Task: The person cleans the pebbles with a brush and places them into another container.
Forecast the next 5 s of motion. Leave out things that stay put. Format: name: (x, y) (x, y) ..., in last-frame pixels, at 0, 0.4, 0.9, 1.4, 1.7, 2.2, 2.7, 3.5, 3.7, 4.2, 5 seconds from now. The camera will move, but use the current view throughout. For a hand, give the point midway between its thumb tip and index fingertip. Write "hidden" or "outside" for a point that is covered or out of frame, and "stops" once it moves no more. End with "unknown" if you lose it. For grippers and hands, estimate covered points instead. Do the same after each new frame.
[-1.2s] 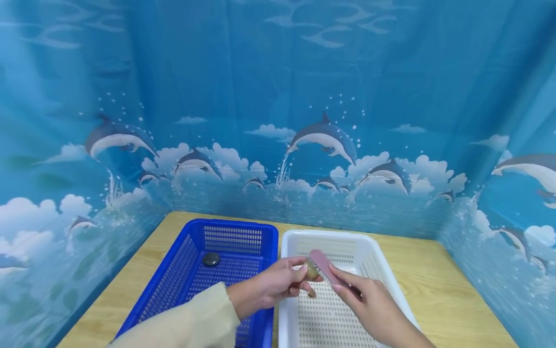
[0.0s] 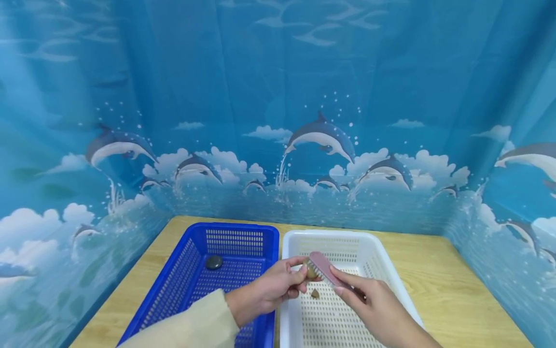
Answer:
pink scrub brush: (326, 270) (323, 269) (327, 260) (331, 261) (329, 262) (325, 269) (326, 264) (326, 261) (324, 255) (324, 250) (330, 248)
large yellowish-brown pebble: (311, 274) (319, 284) (316, 275) (315, 267) (314, 268) (307, 274) (314, 275) (316, 270) (315, 264) (318, 261) (328, 262)
left hand: (312, 264) (319, 274) (318, 267) (317, 263) (318, 265) (314, 273) (316, 275) (319, 269) (319, 264) (320, 261) (332, 259)
right hand: (330, 277) (327, 275) (332, 268) (335, 267) (335, 270) (331, 277) (332, 271) (328, 267) (326, 259) (325, 254) (332, 252)

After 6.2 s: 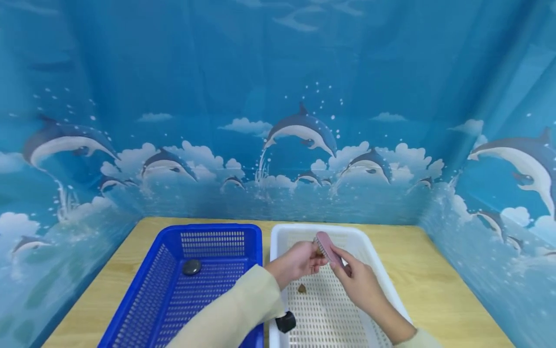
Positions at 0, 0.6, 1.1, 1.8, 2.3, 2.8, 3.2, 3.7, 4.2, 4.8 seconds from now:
pink scrub brush: (329, 250) (306, 263) (305, 263) (317, 247) (325, 243) (320, 248) (325, 242) stops
large yellowish-brown pebble: (317, 250) (314, 231) (315, 233) (315, 244) (315, 252) (309, 251) (314, 245) (314, 242) stops
left hand: (325, 250) (318, 238) (321, 240) (323, 257) (317, 249) (310, 244) (316, 244) stops
right hand: (331, 255) (308, 271) (303, 276) (320, 249) (328, 245) (321, 252) (327, 245) stops

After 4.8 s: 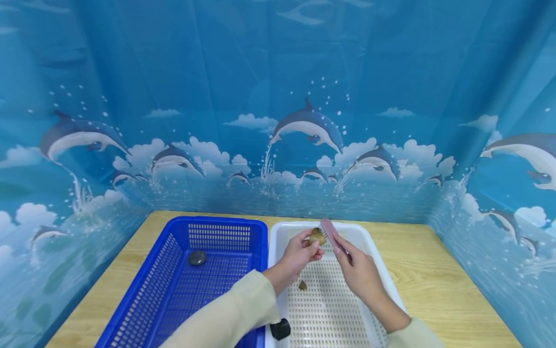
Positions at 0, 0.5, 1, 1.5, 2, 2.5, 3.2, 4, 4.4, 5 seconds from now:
pink scrub brush: (333, 238) (328, 240) (331, 241) (329, 242) (328, 243) (332, 239) (323, 241) (321, 241) (320, 242) (328, 240)
large yellowish-brown pebble: (317, 237) (311, 237) (317, 239) (313, 236) (322, 253) (319, 243) (314, 244) (310, 242) (312, 246) (320, 247)
left hand: (317, 237) (313, 236) (318, 240) (313, 235) (321, 244) (316, 235) (313, 233) (305, 235) (316, 239) (316, 238)
right hand: (334, 242) (329, 245) (332, 244) (331, 245) (330, 247) (333, 242) (325, 245) (323, 246) (322, 248) (329, 244)

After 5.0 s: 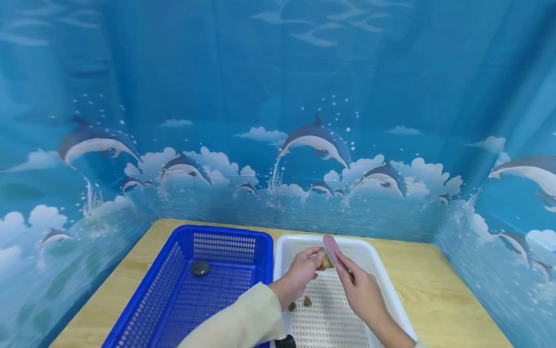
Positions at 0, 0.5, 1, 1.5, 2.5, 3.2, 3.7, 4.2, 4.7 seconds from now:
large yellowish-brown pebble: (326, 261) (318, 255) (329, 260) (322, 249) (330, 259) (320, 257) (329, 259) (319, 249) (321, 253)
left hand: (323, 251) (316, 247) (326, 250) (317, 242) (332, 254) (318, 242) (327, 250) (315, 241) (319, 248)

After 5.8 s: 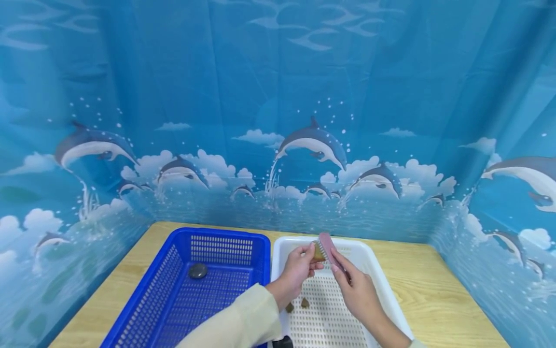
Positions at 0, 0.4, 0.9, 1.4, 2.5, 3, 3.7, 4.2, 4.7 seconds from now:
pink scrub brush: (330, 251) (330, 250) (335, 249) (336, 248) (330, 255) (329, 255) (328, 254) (330, 258) (335, 266)
large yellowish-brown pebble: (317, 253) (324, 258) (327, 260) (327, 255) (241, 235) (223, 259) (217, 272) stops
left hand: (316, 247) (321, 252) (323, 253) (323, 249) (238, 232) (221, 257) (215, 266) (214, 268) (226, 259)
right hand: (331, 257) (331, 256) (336, 254) (340, 251) (334, 259) (333, 261) (332, 260) (334, 263) (335, 279)

